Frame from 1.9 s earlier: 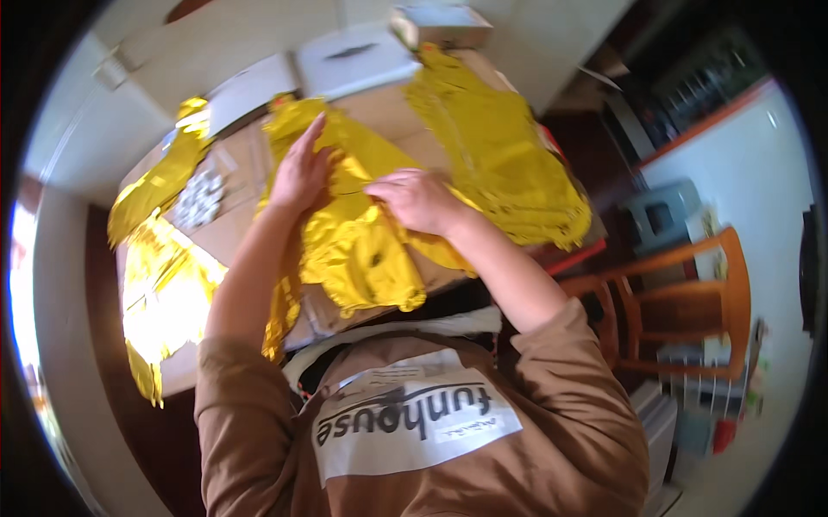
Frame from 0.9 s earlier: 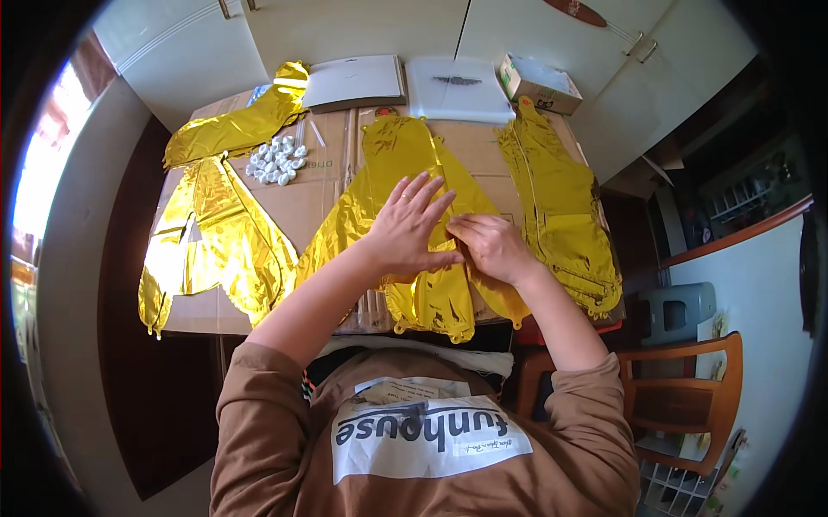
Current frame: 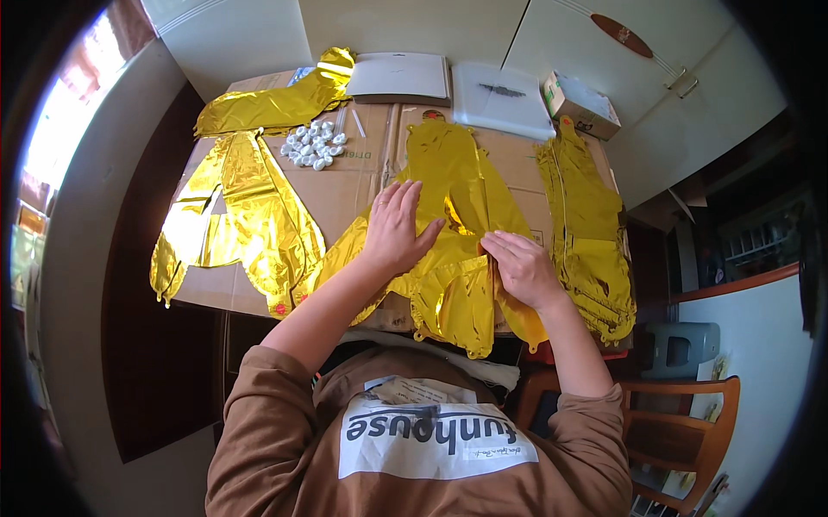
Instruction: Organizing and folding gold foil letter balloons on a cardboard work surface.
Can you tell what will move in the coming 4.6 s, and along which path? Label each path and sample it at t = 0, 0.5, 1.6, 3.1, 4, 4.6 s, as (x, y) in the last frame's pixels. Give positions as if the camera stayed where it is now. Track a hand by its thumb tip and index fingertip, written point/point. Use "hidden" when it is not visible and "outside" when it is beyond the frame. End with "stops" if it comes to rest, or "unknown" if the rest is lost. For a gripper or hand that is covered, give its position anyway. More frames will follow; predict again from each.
gold foil letter balloon: (446, 235) (449, 235) (445, 232) (431, 243) stops
left hand: (437, 221)/(417, 181) (447, 227)/(420, 181) (409, 177)/(409, 160) (392, 230)/(395, 188) (403, 214)/(391, 175) (395, 193)/(397, 176)
right hand: (502, 253)/(488, 240) (505, 259)/(490, 244) (477, 272)/(480, 219) (464, 282)/(466, 234) (466, 286)/(466, 235) unknown

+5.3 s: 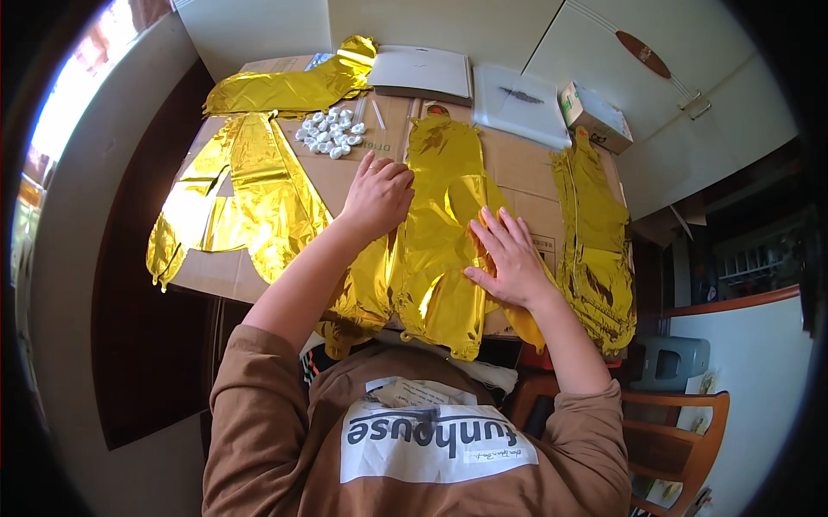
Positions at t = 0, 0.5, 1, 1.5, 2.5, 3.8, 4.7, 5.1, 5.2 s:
left hand: (408, 191)/(409, 176) (413, 185)/(412, 163) (419, 172)/(418, 150) (433, 194)/(436, 168) (470, 286)/(485, 211) (478, 264)/(487, 234) (472, 264)/(484, 234) stops

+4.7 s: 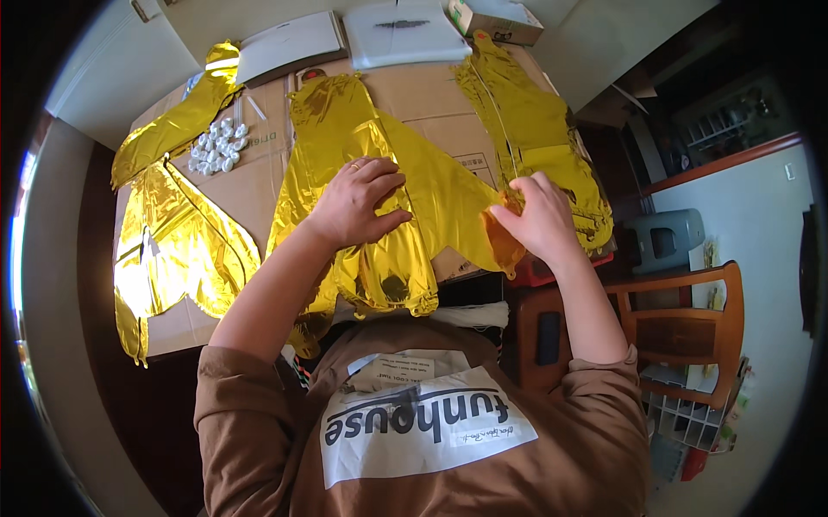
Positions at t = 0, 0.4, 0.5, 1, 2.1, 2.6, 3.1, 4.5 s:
left hand: (403, 213)/(402, 178) (404, 214)/(403, 179) (402, 215)/(403, 181) (384, 200)/(398, 175) (381, 200)/(393, 178) (385, 196)/(396, 177) (383, 197)/(393, 174) (352, 234)/(353, 166)
right hand: (501, 209)/(516, 190) (481, 217)/(483, 199) (458, 236)/(452, 203) (418, 217)/(420, 184) (422, 227)/(410, 215) (416, 218)/(408, 186) (394, 254)/(390, 203) (421, 281)/(412, 263)

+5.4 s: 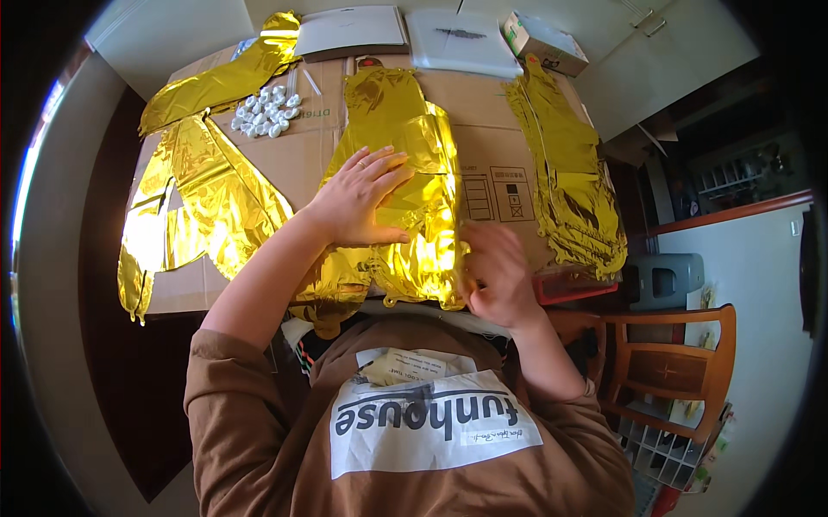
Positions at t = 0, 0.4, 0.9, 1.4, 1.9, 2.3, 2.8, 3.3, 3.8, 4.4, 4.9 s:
left hand: (397, 230)/(408, 168) (378, 208)/(406, 169) (378, 212)/(409, 169) (381, 222)/(409, 169) (381, 225)/(405, 169) unknown
right hand: (464, 265)/(464, 256) (490, 214)/(483, 196) (433, 200)/(434, 161) (412, 218)/(417, 178) (448, 185)/(442, 159) (438, 194)/(432, 164) (435, 197)/(430, 166) (431, 200)/(427, 165) (432, 202)/(426, 167) (450, 240)/(441, 204) (484, 246)/(475, 217)

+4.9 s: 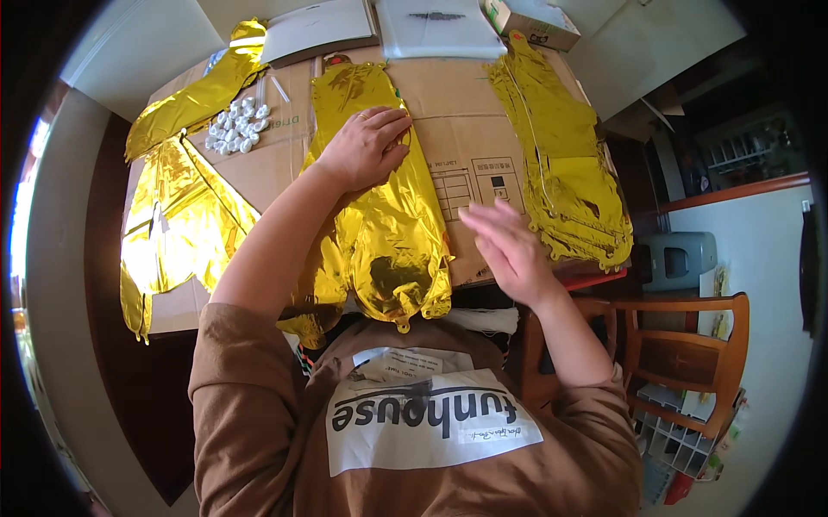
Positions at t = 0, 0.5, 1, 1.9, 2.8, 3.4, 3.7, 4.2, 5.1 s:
gold foil letter balloon: (379, 191) (365, 192) (362, 202) (360, 199) (366, 210) (369, 197) (373, 196) (372, 197) (380, 194)
left hand: (402, 148)/(408, 118) (377, 126)/(379, 96) (294, 332)/(295, 322) (303, 309)/(299, 289) (286, 304)/(281, 284) (305, 314)/(297, 293) (356, 324)/(340, 313) (323, 246)/(322, 222) (339, 245)/(335, 190)
right hand: (468, 249)/(457, 219) (404, 213)/(397, 179) (406, 209)/(397, 177) (347, 212)/(334, 205) (357, 214)/(341, 202) (382, 250)/(358, 221) (387, 240)/(364, 215) (399, 270)/(389, 239) (417, 224)/(409, 202)

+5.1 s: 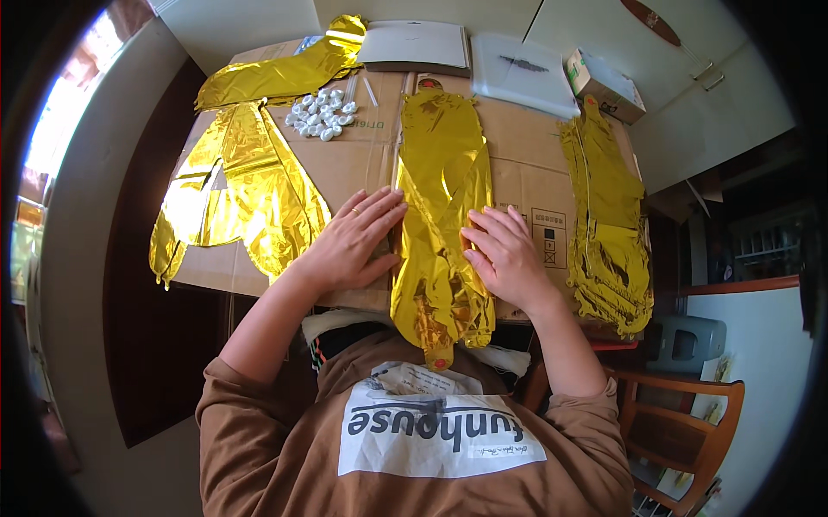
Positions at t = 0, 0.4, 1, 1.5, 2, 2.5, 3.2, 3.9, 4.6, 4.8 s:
left hand: (394, 253)/(405, 202) (416, 256)/(416, 190) (415, 254)/(417, 187) unknown
right hand: (469, 254)/(467, 232) (464, 257)/(465, 232) (456, 296)/(454, 264) (466, 293)/(458, 264) (419, 318)/(407, 291) (421, 320)/(409, 291) (417, 320)/(407, 296) (482, 268)/(479, 245) (490, 181)/(489, 166) (450, 68)/(455, 59)

